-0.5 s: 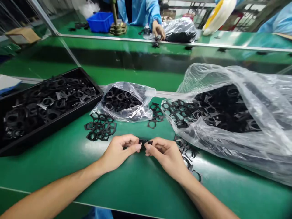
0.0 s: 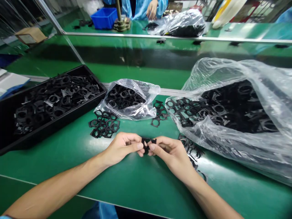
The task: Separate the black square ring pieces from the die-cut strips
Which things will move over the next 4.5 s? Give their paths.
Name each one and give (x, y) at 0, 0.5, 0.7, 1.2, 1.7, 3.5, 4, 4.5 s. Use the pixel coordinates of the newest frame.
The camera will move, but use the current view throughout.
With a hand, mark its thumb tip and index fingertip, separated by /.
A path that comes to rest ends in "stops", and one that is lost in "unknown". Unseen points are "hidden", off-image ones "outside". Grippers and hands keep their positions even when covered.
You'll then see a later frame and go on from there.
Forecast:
black die-cut ring piece: (148, 144) (147, 146) (148, 144) (147, 145) (149, 143) (150, 155) (149, 156) (147, 150)
left hand: (146, 143)/(142, 150) (146, 148)/(143, 149) (146, 146)/(144, 145) (147, 148)/(145, 145) (146, 143)/(144, 140) unknown
right hand: (147, 143)/(152, 153) (146, 143)/(151, 158) (146, 143)/(151, 158) (146, 142)/(152, 159) (147, 141)/(153, 157) (146, 156)/(145, 152) (146, 157)/(144, 152) (150, 152)/(147, 154)

